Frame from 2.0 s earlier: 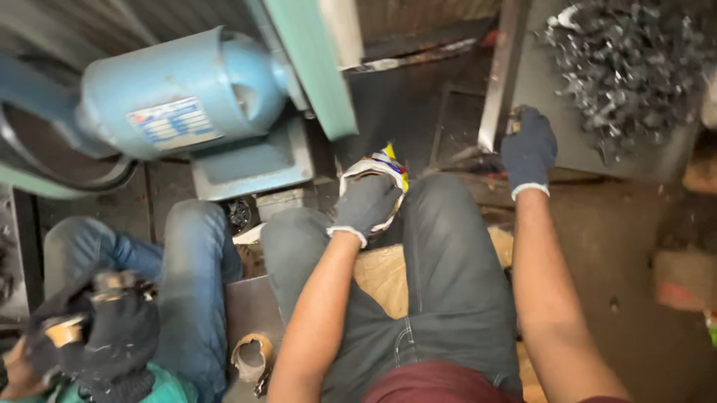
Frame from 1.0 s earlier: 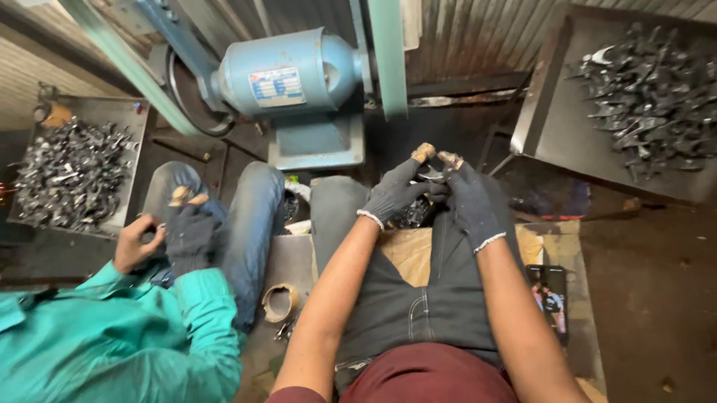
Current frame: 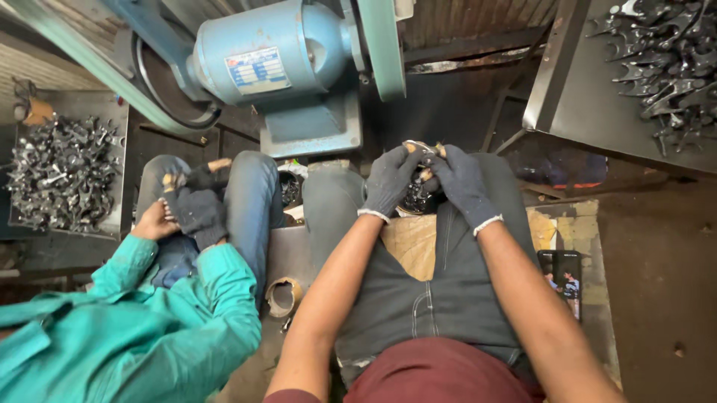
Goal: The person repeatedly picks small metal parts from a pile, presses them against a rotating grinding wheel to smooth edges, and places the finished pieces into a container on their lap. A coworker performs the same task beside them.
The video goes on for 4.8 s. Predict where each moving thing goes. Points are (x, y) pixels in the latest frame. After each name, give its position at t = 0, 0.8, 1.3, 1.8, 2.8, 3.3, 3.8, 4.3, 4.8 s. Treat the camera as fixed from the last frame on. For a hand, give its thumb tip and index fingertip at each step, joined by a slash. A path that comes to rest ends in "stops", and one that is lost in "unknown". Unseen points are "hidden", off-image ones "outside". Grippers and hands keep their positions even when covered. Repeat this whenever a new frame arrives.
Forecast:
small forked metal part: (423, 149) (408, 122) hidden hidden hidden hidden hidden hidden hidden
small forked metal part: hidden hidden hidden hidden (428, 164) (434, 159) (430, 156) (406, 129) (412, 125)
left hand: (418, 153)/(414, 157) (405, 124)/(402, 135) (410, 139)/(399, 146) (438, 157)/(430, 158) (428, 164)/(432, 152) (432, 165)/(434, 166) (425, 161)/(424, 159) (402, 127)/(396, 138) (404, 129)/(402, 139)
right hand: (433, 158)/(437, 155) (419, 123)/(419, 126) (529, 82)/(546, 69) (600, 67)/(618, 59) (429, 177)/(428, 154) (441, 163)/(437, 151) (436, 169)/(447, 169) (415, 131)/(414, 135) (423, 130)/(423, 131)

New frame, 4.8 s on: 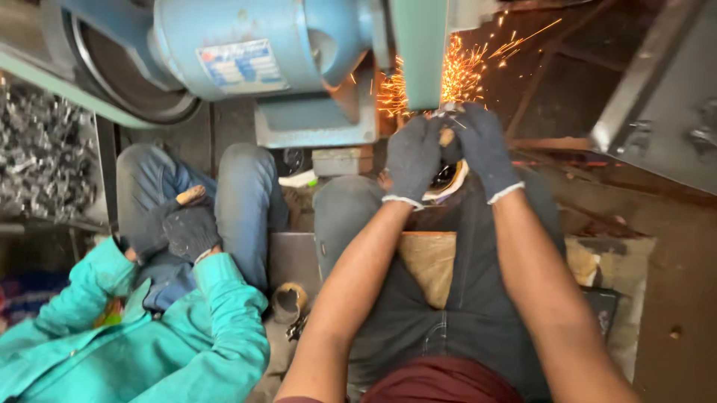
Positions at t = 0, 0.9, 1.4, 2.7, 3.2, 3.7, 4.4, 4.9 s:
small forked metal part: (636, 137) (593, 136) (458, 155) (443, 112) hidden hidden hidden hidden
small forked metal part: hidden hidden hidden hidden hidden (588, 134) (452, 149) (436, 127)
left hand: (434, 122)/(430, 131) (485, 168)/(488, 147) (449, 159)/(450, 142) (434, 119)/(429, 127) (438, 145)/(430, 141) (486, 175)/(492, 160) (447, 152)/(450, 134) (431, 131)/(420, 135)
right hand: (457, 119)/(456, 117) (618, 114)/(643, 96) (464, 165)/(473, 145) (453, 115)/(446, 109) (658, 119)/(705, 90) (614, 116)/(637, 97) (455, 163)/(469, 135) (450, 134)/(449, 130)

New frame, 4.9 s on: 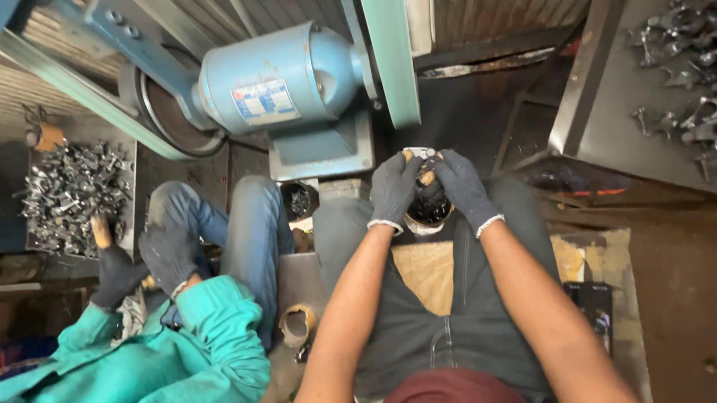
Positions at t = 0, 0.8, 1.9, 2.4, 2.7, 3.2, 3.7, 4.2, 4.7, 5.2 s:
small forked metal part: (423, 154) (427, 139) hidden hidden hidden hidden hidden hidden hidden hidden
small forked metal part: (653, 121) hidden (437, 176) (441, 172) (432, 158) (417, 142) (423, 152) hidden hidden hidden
left hand: (419, 155)/(410, 162) (416, 144)/(413, 154) (433, 172)/(438, 173) (435, 169)/(438, 158) (425, 162)/(421, 168) (415, 148)/(409, 155) (413, 160)/(402, 169) (456, 181)/(447, 181) (456, 196)/(457, 160) (438, 180)/(442, 170)
right hand: (436, 160)/(436, 158) (435, 143)/(433, 134) (448, 182)/(446, 158) (453, 178)/(455, 167) (445, 168)/(448, 169) (433, 147)/(431, 141) (458, 148)/(459, 142) (670, 111)/(699, 96) (460, 180)/(456, 161) (453, 186)/(451, 174)

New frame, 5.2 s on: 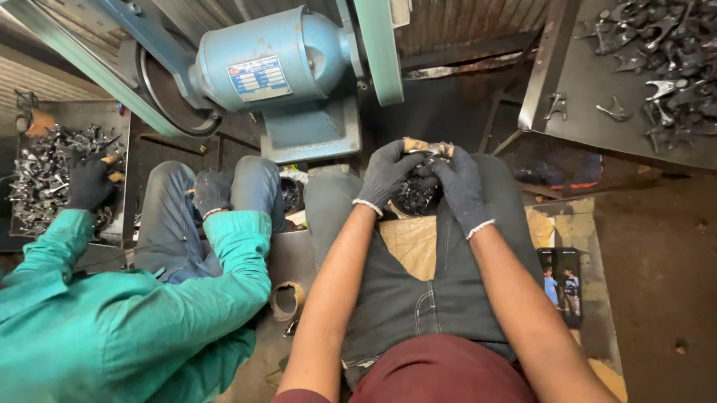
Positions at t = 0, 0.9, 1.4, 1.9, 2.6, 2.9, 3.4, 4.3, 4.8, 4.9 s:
small forked metal part: (432, 151) (400, 126) (408, 121) hidden hidden hidden hidden hidden hidden hidden
small forked metal part: (557, 106) (557, 106) (557, 106) (562, 102) (424, 146) (417, 141) (402, 130) (410, 135) hidden hidden
small forked metal part: (614, 110) (614, 110) (614, 110) (614, 110) (614, 110) (614, 110) (614, 110) (614, 110) (537, 107) (459, 138)
left hand: (421, 155)/(424, 147) (394, 126)/(391, 137) (402, 125)/(397, 133) (434, 155)/(428, 157) (414, 150)/(411, 133) (408, 143)/(405, 130) (399, 128)/(395, 139) (394, 139)/(390, 144) (439, 142)/(435, 133) (438, 152)/(430, 147)
right hand: (435, 161)/(432, 151) (414, 129)/(412, 127) (418, 126)/(415, 125) (555, 107)/(570, 93) (427, 152)/(425, 142) (429, 150)/(428, 150) (412, 136)/(414, 142) (465, 120)/(464, 114) (536, 123)/(556, 92) (471, 150)/(487, 114)

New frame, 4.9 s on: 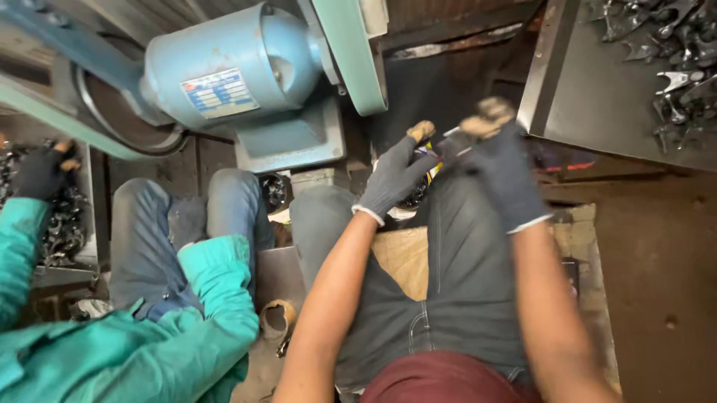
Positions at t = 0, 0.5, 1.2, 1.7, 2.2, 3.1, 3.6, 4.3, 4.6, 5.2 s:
small forked metal part: (454, 143) (420, 166) (396, 145) (379, 124) (391, 124) hidden hidden hidden hidden hidden
small forked metal part: hidden hidden hidden hidden hidden hidden (421, 200) (420, 171) stops
left hand: (430, 159)/(422, 151) (411, 166)/(412, 165) (390, 151)/(390, 153) (380, 130)/(377, 139) (384, 130)/(382, 139) (427, 173)/(421, 169) (424, 194)/(426, 168) (410, 178)/(411, 164) (399, 171)/(398, 148) (407, 174)/(410, 159)
right hand: (468, 155)/(484, 113) (430, 157)/(427, 154) (411, 154)/(415, 156) (397, 124)/(398, 126) (406, 132)/(405, 126) (590, 95)/(610, 77) (415, 192)/(408, 163) (424, 173)/(420, 158) (414, 186)/(417, 173) (417, 182)/(436, 176)

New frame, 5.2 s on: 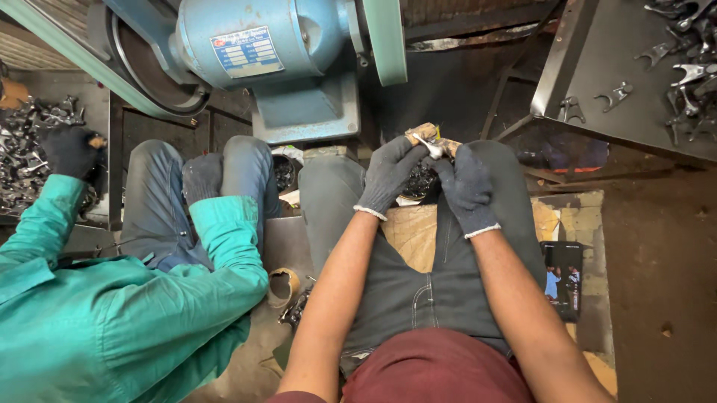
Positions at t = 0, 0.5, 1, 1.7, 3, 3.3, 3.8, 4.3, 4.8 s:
small forked metal part: (431, 147) (423, 130) (406, 103) (412, 127) hidden hidden hidden hidden hidden
small forked metal part: (571, 110) (571, 110) (571, 110) (571, 110) (425, 126) (403, 105) (413, 100) hidden hidden
small forked metal part: (614, 95) (614, 95) (614, 95) (614, 95) (614, 95) (614, 95) (614, 95) (614, 95) (512, 86)
left hand: (424, 148)/(427, 135) (419, 140)/(411, 143) (402, 110)/(395, 120) (410, 127)/(399, 135) (414, 126)/(412, 126) (400, 108)/(393, 118) (408, 109)/(402, 122) (404, 116)/(396, 123) (442, 131)/(451, 132)
right hand: (431, 161)/(450, 157) (440, 142)/(432, 140) (417, 109)/(413, 113) (495, 111)/(494, 102) (432, 134)/(431, 131) (416, 108)/(412, 112) (423, 107)/(420, 112) (571, 73)/(604, 72) (523, 85)/(541, 69)

